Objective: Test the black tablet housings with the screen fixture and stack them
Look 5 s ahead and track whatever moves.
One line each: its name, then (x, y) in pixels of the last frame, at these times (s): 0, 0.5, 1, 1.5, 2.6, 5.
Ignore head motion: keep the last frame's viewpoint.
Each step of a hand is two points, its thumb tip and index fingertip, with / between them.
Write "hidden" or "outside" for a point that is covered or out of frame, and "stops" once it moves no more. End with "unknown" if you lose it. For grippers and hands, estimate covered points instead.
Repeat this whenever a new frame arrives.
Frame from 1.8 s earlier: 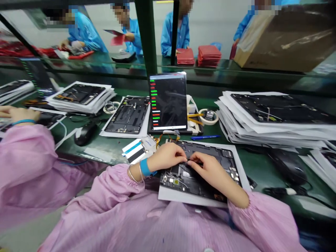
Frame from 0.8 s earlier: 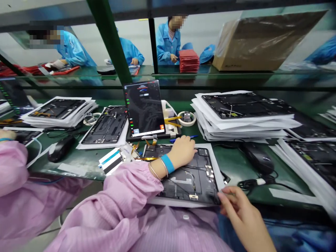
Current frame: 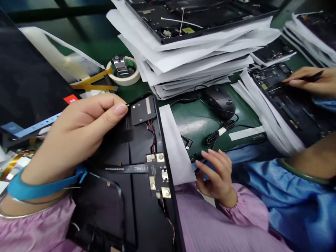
black tablet housing with white sheet: (121, 182) (137, 171) (136, 163) (136, 164) (137, 159) (146, 160)
black USB cable with white tape: (217, 134) (209, 143) (205, 142) (206, 140) (210, 133) (208, 136)
left hand: (127, 105)/(123, 122) (145, 114)/(135, 128) (155, 122)/(149, 128) (155, 121)/(150, 127) outside (157, 119)/(153, 123)
right hand: (204, 170)/(196, 165) (201, 158)/(191, 151) (192, 153)/(187, 151) (189, 149)/(184, 149) (183, 151)/(179, 142) (130, 139)/(134, 132)

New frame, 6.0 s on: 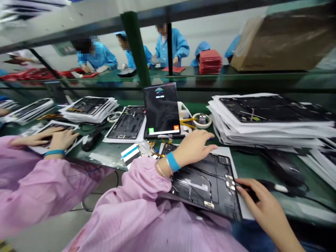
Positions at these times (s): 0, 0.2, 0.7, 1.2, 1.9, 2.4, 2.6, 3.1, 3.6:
black tablet housing with white sheet: (202, 178) (202, 178) (202, 178) (202, 178) (199, 181) (190, 174) (191, 174) stops
black USB cable with white tape: (268, 185) (267, 186) (267, 187) (266, 188) (268, 190) (293, 194) stops
left hand: (215, 146)/(213, 138) (152, 115)/(153, 110) (151, 133)/(146, 126) (142, 123)/(146, 120) (215, 158)/(211, 157) (213, 153)/(209, 155) stops
right hand: (240, 186)/(236, 182) (240, 188)/(236, 183) (239, 187)/(236, 182) (239, 187)/(236, 181) (240, 189)/(236, 186) (259, 202)/(250, 209) (243, 206)/(237, 187) (245, 185)/(246, 185) (231, 181)/(229, 177)

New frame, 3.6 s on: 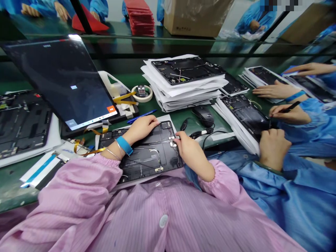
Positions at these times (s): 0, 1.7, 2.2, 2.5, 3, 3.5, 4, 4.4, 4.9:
black tablet housing with white sheet: (146, 150) (157, 145) (146, 152) (146, 152) (147, 152) (151, 151) (149, 151) (141, 150) (141, 150)
blue pen: (141, 116) (141, 116) (141, 116) (141, 116) (141, 116) (141, 116) (141, 116) (139, 116) (194, 130)
left hand: (159, 122)/(156, 126) (161, 119)/(160, 121) (159, 123)/(157, 126) (159, 123)/(157, 126) (159, 123)/(157, 126) (160, 121)/(159, 124) (160, 122)/(159, 124) (99, 100)/(106, 98) (72, 118)/(56, 119)

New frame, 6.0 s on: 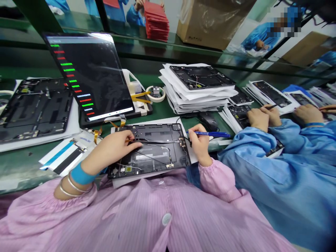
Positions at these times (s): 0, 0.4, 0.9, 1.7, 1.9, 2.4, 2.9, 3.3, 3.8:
black tablet housing with white sheet: (152, 148) (150, 150) (148, 151) (157, 149) (159, 136) (93, 43) outside (17, 99) (25, 109)
blue pen: (211, 134) (154, 118) (153, 113) stops
orange flex test cable: hidden hidden (102, 131) (119, 115) (114, 117) (120, 121) (125, 125) stops
left hand: (141, 142)/(132, 143) (135, 138)/(138, 142) (135, 138)/(138, 142) (116, 117)/(119, 119) (98, 112)/(112, 117) (90, 209)/(104, 120) outside outside (119, 110)/(124, 87)
right hand: (190, 130)/(190, 133) (168, 117)/(165, 117) (154, 124)/(156, 121) (159, 118)/(163, 119) (177, 105)/(181, 107) (148, 78)/(150, 85) (112, 74)/(111, 82) (174, 104)/(167, 103) (193, 93)/(187, 88)

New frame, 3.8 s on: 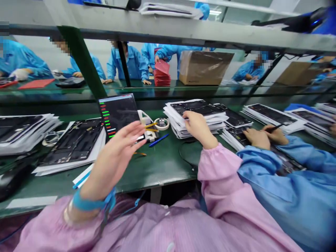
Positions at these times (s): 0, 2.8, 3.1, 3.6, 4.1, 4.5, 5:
black tablet housing with white sheet: (197, 109) (167, 165) (160, 166) stops
orange flex test cable: (139, 154) hidden hidden (117, 154) stops
left hand: (135, 136)/(138, 124) (133, 142)/(134, 147) (129, 155)/(134, 159) (147, 160)/(146, 162) (148, 159)/(149, 161) stops
right hand: (186, 122)/(182, 119) (191, 155)/(190, 150) (187, 157)/(189, 147) (153, 162)/(153, 160) (154, 167)/(153, 163) (152, 159)/(153, 163) (151, 160)/(153, 166)

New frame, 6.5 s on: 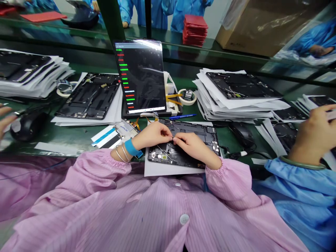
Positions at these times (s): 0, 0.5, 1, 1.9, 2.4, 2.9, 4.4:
black tablet housing with white sheet: (183, 145) (183, 145) (189, 147) (200, 152) (203, 154) (191, 148) (195, 151)
orange flex test cable: (138, 125) (165, 130) stops
left hand: (170, 138)/(171, 140) (158, 104)/(159, 98) (172, 107)/(168, 98) (207, 113)/(204, 114) (208, 112)/(207, 112) (204, 122)/(201, 120) (205, 132)/(198, 124)
right hand: (173, 138)/(175, 145) (201, 144)/(197, 139) (228, 155)/(225, 153) (243, 160)/(240, 157) (230, 176)/(225, 170) (234, 154)/(230, 149) (226, 151)/(220, 147)

